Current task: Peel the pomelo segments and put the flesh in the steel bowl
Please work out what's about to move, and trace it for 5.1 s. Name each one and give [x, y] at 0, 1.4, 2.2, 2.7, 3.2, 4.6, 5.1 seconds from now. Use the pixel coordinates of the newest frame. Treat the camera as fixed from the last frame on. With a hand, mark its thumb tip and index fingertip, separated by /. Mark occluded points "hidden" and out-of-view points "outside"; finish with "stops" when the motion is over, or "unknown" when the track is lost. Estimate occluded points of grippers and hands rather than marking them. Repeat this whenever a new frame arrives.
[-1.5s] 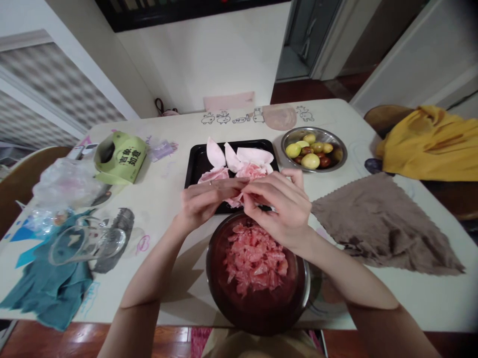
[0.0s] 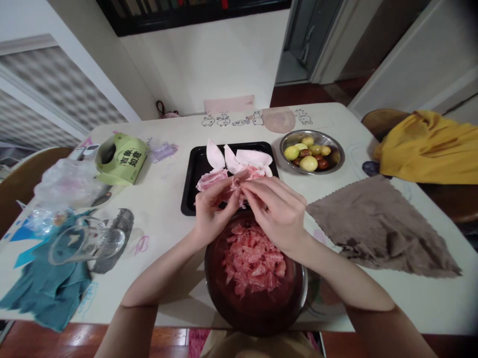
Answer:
pink pomelo segment: [236, 185] [236, 189] [233, 183] [224, 175] [228, 184] [226, 181] [231, 180]
left hand: [241, 194]/[243, 177] [239, 197]/[243, 167] [239, 190]/[239, 166] [218, 180]/[221, 159] [235, 191]/[230, 168] [236, 187]/[227, 163] [238, 192]/[231, 166]

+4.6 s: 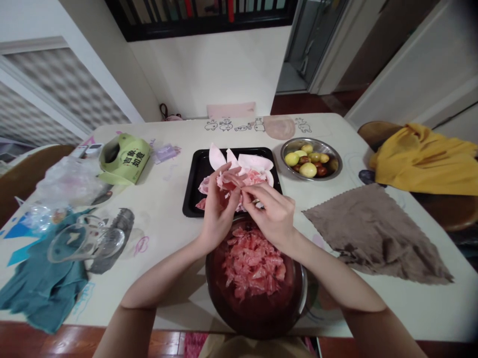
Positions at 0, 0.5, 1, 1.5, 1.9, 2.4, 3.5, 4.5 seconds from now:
pink pomelo segment: [232, 183] [236, 183] [226, 178] [233, 182] [231, 178] [230, 183] [242, 186] [244, 179]
left hand: [241, 189]/[233, 166] [242, 194]/[237, 169] [233, 185]/[228, 165] [238, 188]/[236, 169] [233, 183]/[230, 165] [231, 185]/[226, 168] [247, 187]/[252, 182] [247, 163]/[242, 177]
right hand: [247, 192]/[241, 192] [252, 187]/[246, 187] [241, 193]/[238, 190] [248, 186]/[246, 187] [243, 191]/[241, 192] [240, 196]/[236, 196] [248, 181]/[245, 184] [252, 175]/[250, 187]

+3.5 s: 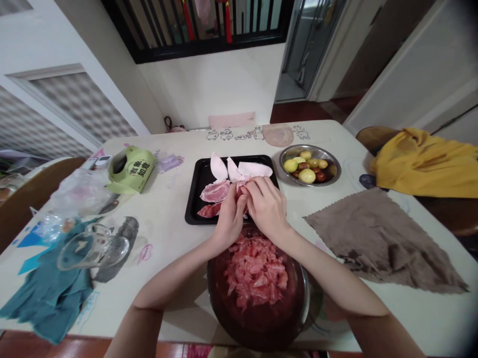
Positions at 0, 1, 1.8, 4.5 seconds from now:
left hand: [245, 194]/[251, 189] [245, 171]/[241, 185] [247, 178]/[240, 194] [234, 185]/[234, 190]
right hand: [246, 188]/[244, 191] [250, 182]/[249, 194] [253, 180]/[254, 192] [238, 201]/[237, 198]

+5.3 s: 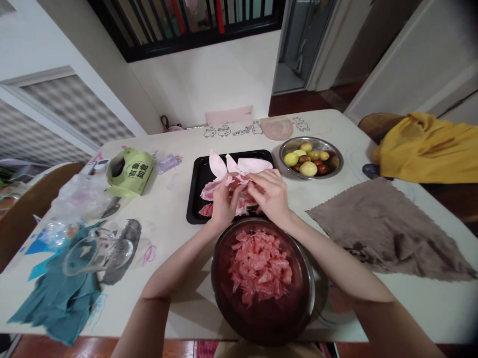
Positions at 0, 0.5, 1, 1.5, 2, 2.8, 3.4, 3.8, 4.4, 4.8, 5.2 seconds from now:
left hand: [244, 185]/[244, 181] [236, 185]/[242, 176] [239, 190]/[245, 183] [244, 181]/[240, 180] [244, 184]/[239, 184] [238, 176]/[238, 175] [237, 175]/[236, 179] [239, 180]/[239, 180] [241, 185]/[240, 178] [248, 188]/[239, 176] [246, 187]/[239, 181]
right hand: [248, 181]/[242, 180] [248, 185]/[241, 179] [257, 182]/[246, 189] [242, 183]/[244, 180] [249, 182]/[245, 187] [255, 178]/[254, 185] [254, 177]/[249, 166] [246, 181]/[240, 178] [245, 183]/[241, 177] [249, 178]/[247, 176] [251, 178]/[246, 175]

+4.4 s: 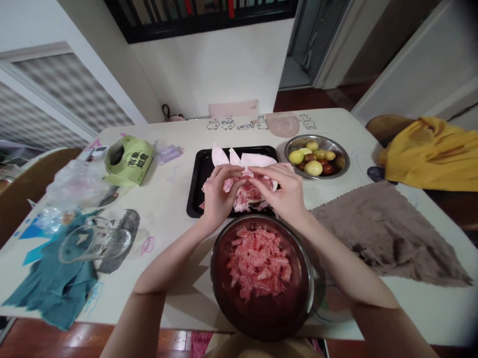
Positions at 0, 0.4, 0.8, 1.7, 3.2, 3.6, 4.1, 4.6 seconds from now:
left hand: [245, 180]/[245, 174] [253, 184]/[244, 171] [251, 183]/[243, 176] [247, 186]/[249, 181] [239, 179]/[239, 179] [246, 180]/[242, 183] [240, 173]/[234, 177] [243, 177]/[243, 178]
right hand: [250, 178]/[247, 172] [255, 174]/[253, 172] [257, 174]/[253, 171] [251, 182]/[249, 186] [257, 176]/[257, 170] [262, 174]/[258, 166] [258, 176]/[255, 166] [261, 176]/[253, 172]

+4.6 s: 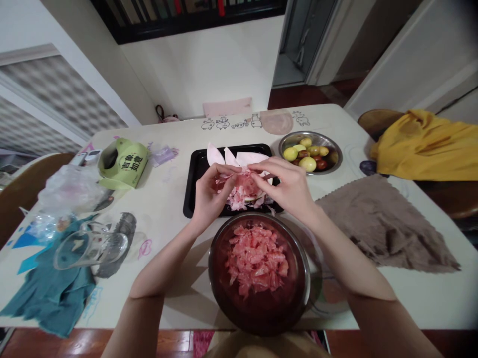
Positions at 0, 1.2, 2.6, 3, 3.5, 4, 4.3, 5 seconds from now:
pink pomelo segment: [237, 178] [234, 183] [232, 186] [234, 186] [221, 179] [232, 182] stops
left hand: [237, 176]/[237, 177] [244, 185]/[244, 181] [243, 183]/[243, 183] [244, 185]/[246, 185] [233, 175]/[234, 172] [241, 182]/[241, 176] [241, 182]/[242, 174] [232, 182]/[239, 175]
right hand: [254, 174]/[246, 170] [252, 178]/[243, 176] [251, 181]/[246, 180] [252, 181]/[247, 183] [269, 172]/[258, 174] [246, 181]/[241, 180] [246, 180]/[239, 180] [261, 173]/[257, 177]

